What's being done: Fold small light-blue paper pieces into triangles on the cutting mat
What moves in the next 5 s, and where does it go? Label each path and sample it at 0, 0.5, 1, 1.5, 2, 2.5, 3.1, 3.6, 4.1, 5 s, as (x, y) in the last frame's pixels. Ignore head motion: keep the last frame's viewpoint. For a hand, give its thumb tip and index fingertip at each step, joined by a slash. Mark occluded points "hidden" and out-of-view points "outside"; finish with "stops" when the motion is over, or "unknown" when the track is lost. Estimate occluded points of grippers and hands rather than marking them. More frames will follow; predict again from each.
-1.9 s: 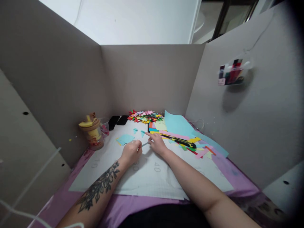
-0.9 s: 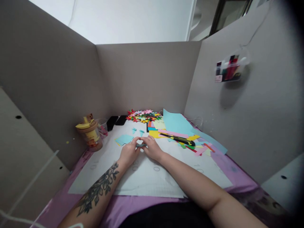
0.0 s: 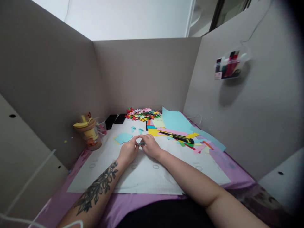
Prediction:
left hand: (137, 146)/(139, 137) (135, 143)/(134, 136) (134, 143)/(133, 135) (134, 144)/(134, 136) (137, 146)/(137, 137) (135, 146)/(136, 137) (138, 151)/(144, 152) stops
right hand: (143, 145)/(138, 137) (152, 136)/(149, 130) (148, 140)/(145, 139) (146, 143)/(143, 140) (144, 145)/(141, 144) (146, 145)/(141, 147) (147, 146)/(145, 149) (146, 146)/(145, 147) stops

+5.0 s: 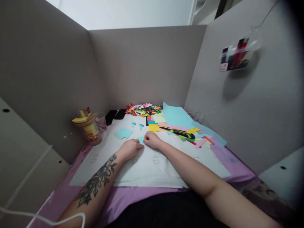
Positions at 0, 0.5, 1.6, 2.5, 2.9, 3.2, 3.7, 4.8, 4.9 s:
right hand: (145, 140)/(146, 142) (145, 141)/(145, 139) (146, 141)/(142, 140) (146, 138)/(145, 138) (145, 141)/(146, 137) (147, 138)/(147, 136) (145, 139)/(143, 139) stops

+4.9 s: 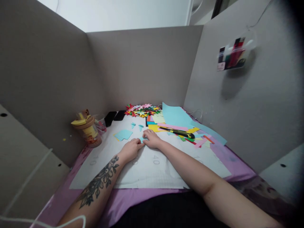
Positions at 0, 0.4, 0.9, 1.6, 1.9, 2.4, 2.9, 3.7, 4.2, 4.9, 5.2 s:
left hand: (139, 148)/(145, 146) (139, 149)/(146, 148) (137, 146)/(141, 145) (139, 145)/(140, 147) (138, 145)/(139, 148) (138, 144)/(138, 146) (139, 143)/(139, 146) (139, 144)/(138, 146) (138, 143)/(139, 146) stops
right hand: (145, 140)/(143, 138) (148, 138)/(147, 135) (151, 145)/(144, 146) (151, 147)/(143, 149) (151, 148)/(142, 149) (150, 149)/(143, 151) (151, 149)/(142, 150) (149, 148)/(141, 149) stops

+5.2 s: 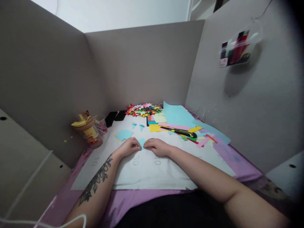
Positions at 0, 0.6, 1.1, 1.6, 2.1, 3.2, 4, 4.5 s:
left hand: (140, 148)/(140, 149) (139, 144)/(139, 146) (139, 144)/(140, 146) (140, 144)/(140, 146) (140, 144)/(140, 146) (134, 140)/(137, 140) (140, 138)/(138, 137) (139, 142)/(135, 140)
right hand: (149, 147)/(143, 149) (149, 148)/(142, 147) (149, 149)/(143, 150) (150, 148)/(143, 147) (150, 149)/(142, 150) (148, 147)/(143, 147) (144, 140)/(145, 131) (144, 145)/(140, 143)

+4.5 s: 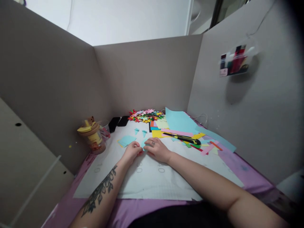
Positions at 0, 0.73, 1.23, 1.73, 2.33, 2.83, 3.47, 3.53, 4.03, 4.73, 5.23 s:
small light-blue paper piece: (143, 146) (145, 152) (145, 152) (145, 152) (145, 152) (145, 152) (147, 152) (146, 152) (146, 152) (144, 152) (141, 153)
left hand: (143, 149)/(139, 146) (142, 161)/(149, 160) (143, 164)/(149, 163) (142, 164)/(148, 163) (142, 163)/(149, 161) (142, 164)/(148, 164) (143, 164)/(150, 161) (143, 164)/(150, 161) (142, 168)/(145, 168) (138, 158)/(143, 157) (140, 161)/(141, 161)
right hand: (148, 152)/(144, 149) (150, 156)/(147, 156) (149, 153)/(149, 155) (149, 151)/(149, 153) (148, 151)/(148, 153) (149, 151)/(148, 152) (156, 148)/(150, 149) (155, 152)/(149, 154) (154, 153)/(151, 155) (151, 153)/(146, 155) (149, 158)/(143, 158)

